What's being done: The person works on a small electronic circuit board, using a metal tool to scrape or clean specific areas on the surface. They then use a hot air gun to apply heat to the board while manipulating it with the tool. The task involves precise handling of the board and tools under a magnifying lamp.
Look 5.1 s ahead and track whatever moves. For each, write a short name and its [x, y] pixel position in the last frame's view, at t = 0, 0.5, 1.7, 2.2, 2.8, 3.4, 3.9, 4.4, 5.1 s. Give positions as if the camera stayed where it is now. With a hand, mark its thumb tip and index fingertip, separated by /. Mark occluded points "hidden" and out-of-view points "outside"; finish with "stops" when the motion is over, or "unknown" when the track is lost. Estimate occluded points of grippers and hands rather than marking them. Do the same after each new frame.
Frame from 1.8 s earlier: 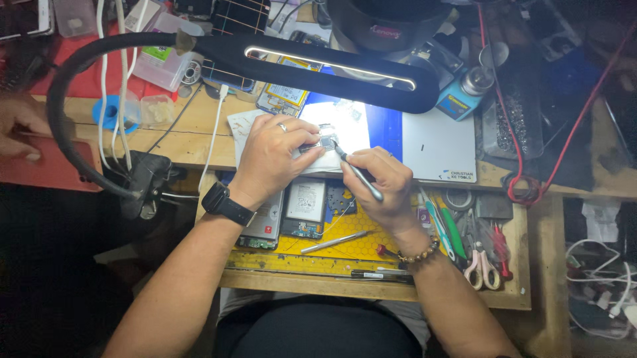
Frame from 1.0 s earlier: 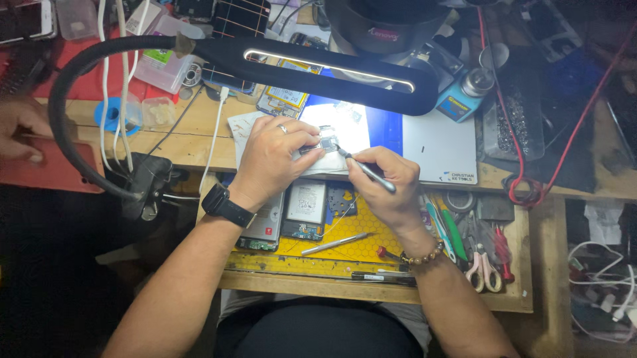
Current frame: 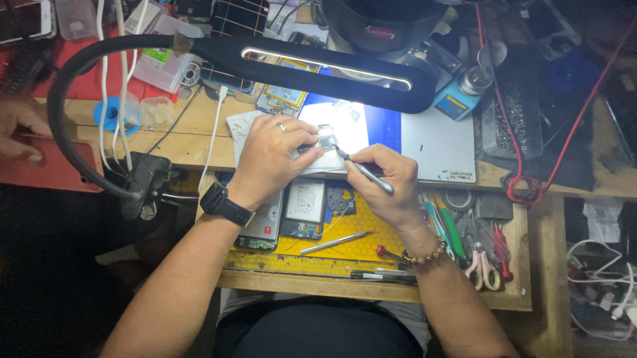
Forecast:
small phone circuit board: [318, 144] [320, 146] [319, 146] [320, 142] [310, 141] [306, 134] [301, 127] [310, 144] [309, 141]
metal scalpel tool with dark collar: [365, 170] [364, 173] [357, 173] [357, 172] [372, 165] [363, 176] [365, 172] [371, 164] [361, 150]
left hand: [319, 151]/[313, 145] [319, 151]/[312, 145] [320, 152]/[312, 145] [317, 148]/[312, 139] [304, 134]/[304, 119] [295, 132]/[293, 111] [291, 128]/[285, 102] [302, 150]/[298, 125] [253, 206]/[257, 199]
right hand: [348, 163]/[352, 160] [348, 166]/[352, 163] [345, 166]/[348, 161] [341, 163]/[344, 155] [358, 153]/[358, 143] [351, 168]/[351, 158] [351, 165]/[353, 157] [358, 154]/[359, 145] [353, 156]/[352, 149]

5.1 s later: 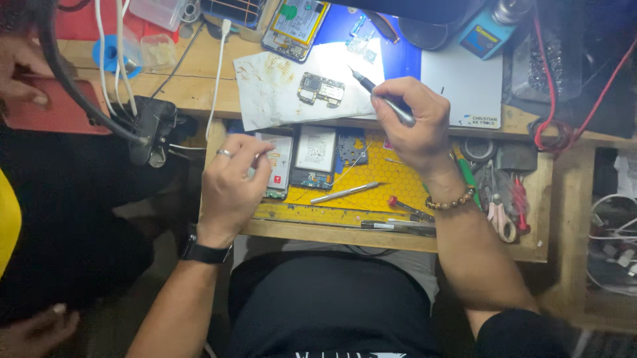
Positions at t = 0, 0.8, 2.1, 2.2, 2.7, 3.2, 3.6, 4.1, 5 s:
small phone circuit board: [321, 91] [321, 91] [321, 91] [321, 91] [321, 91] [319, 76] [322, 76] [322, 70] [333, 76]
metal scalpel tool with dark collar: [383, 97] [368, 91] [364, 73] [364, 73] [364, 73] [356, 67] [363, 62] [391, 59] [399, 72]
left hand: [266, 154]/[270, 146] [278, 206]/[264, 193] [275, 215]/[259, 235] [278, 213]/[260, 232] [306, 175]/[293, 171] [317, 83]/[303, 61] [318, 80]/[306, 55] [336, 86]/[303, 53] [337, 94]/[317, 45]
right hand: [376, 103]/[375, 94] [378, 115]/[373, 99] [339, 256]/[351, 250] [339, 253]/[352, 248] [344, 233]/[341, 219] [360, 72]/[362, 61] [370, 68]/[373, 58] [392, 55]/[402, 47] [372, 67]/[375, 55]

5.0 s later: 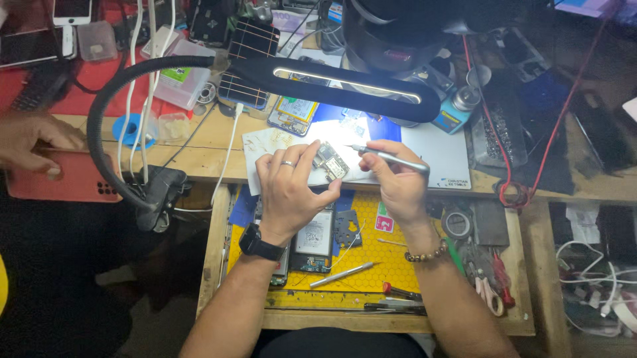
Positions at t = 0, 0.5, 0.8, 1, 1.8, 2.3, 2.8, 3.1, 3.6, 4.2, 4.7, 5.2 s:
metal scalpel tool with dark collar: [389, 158] [368, 186] [367, 187] [359, 191] [372, 176] [374, 172] [374, 175] [377, 177] [381, 174] [407, 158] [395, 160] [397, 161]
left hand: [338, 181]/[319, 142] [338, 183]/[326, 165] [338, 183]/[326, 167] [337, 182]/[326, 166] [339, 184]/[326, 167] [339, 185]/[326, 169] [338, 184]/[326, 169] [339, 184]/[326, 168] [340, 183]/[328, 165] [336, 183]/[328, 170] [337, 183]/[327, 163] [335, 186]/[327, 148]
right hand: [367, 158]/[368, 147] [346, 175]/[353, 165] [342, 175]/[351, 167] [339, 177]/[348, 171] [351, 161]/[358, 159] [351, 159]/[355, 157] [352, 160]/[356, 164] [353, 161]/[357, 165] [360, 163]/[364, 155] [390, 152]/[392, 147] [380, 159]/[383, 154] [385, 159]/[387, 158]

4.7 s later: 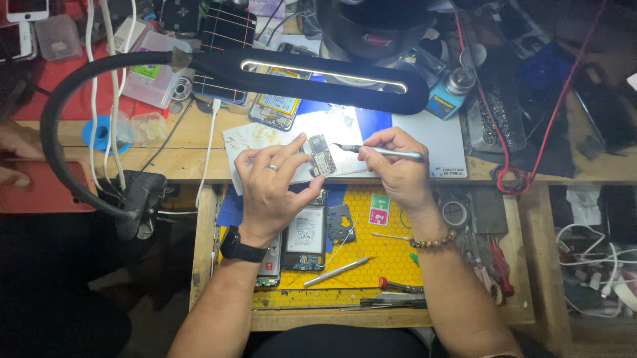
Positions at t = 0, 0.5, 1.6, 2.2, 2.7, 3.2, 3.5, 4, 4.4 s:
small phone circuit board: [320, 156] [315, 159] [322, 159] [306, 156] stops
metal scalpel tool with dark collar: [380, 151] [384, 152] [386, 156] [392, 168] [234, 168] [151, 141] [153, 142] [171, 145] [350, 156]
left hand: [321, 179]/[308, 160] [319, 182]/[306, 145] [323, 176]/[322, 156] [285, 189]/[286, 178] [231, 262]/[224, 257] [230, 262]/[226, 263] stops
right hand: [363, 151]/[366, 146] [369, 151]/[371, 150] [374, 160]/[373, 153] [377, 170]/[377, 163] [221, 175]/[219, 165] [144, 148]/[135, 135] [154, 150]/[137, 138] [171, 153]/[161, 139] [339, 164]/[337, 153]

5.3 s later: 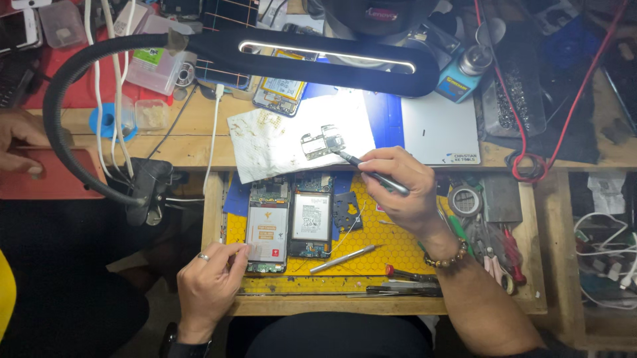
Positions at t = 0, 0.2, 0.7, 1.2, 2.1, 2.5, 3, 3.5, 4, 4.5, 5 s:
small phone circuit board: [322, 142] [322, 142] [322, 142] [322, 142] [325, 134] [326, 134] [327, 135] [325, 132] stops
metal scalpel tool with dark collar: [369, 171] [365, 173] [359, 176] [356, 176] [358, 175] [361, 176] [362, 175] [363, 176] [365, 176] [367, 171] [377, 160]
left hand: [246, 248]/[242, 247] [245, 248]/[243, 248] [244, 248]/[241, 247] [244, 249]/[241, 246] [313, 156]/[309, 134] [314, 156]/[310, 133] [315, 157]/[309, 135] [318, 158]/[309, 137] [320, 159]/[309, 140] [311, 161]/[305, 139] outside
right hand: [365, 176]/[361, 167] [359, 177]/[355, 168] [352, 181]/[349, 171] [353, 181]/[348, 171] [354, 180]/[350, 170] [355, 178]/[352, 168] [354, 179]/[352, 169] [357, 179]/[356, 170] [359, 177]/[358, 168] [360, 174]/[360, 164] [369, 163]/[369, 153]

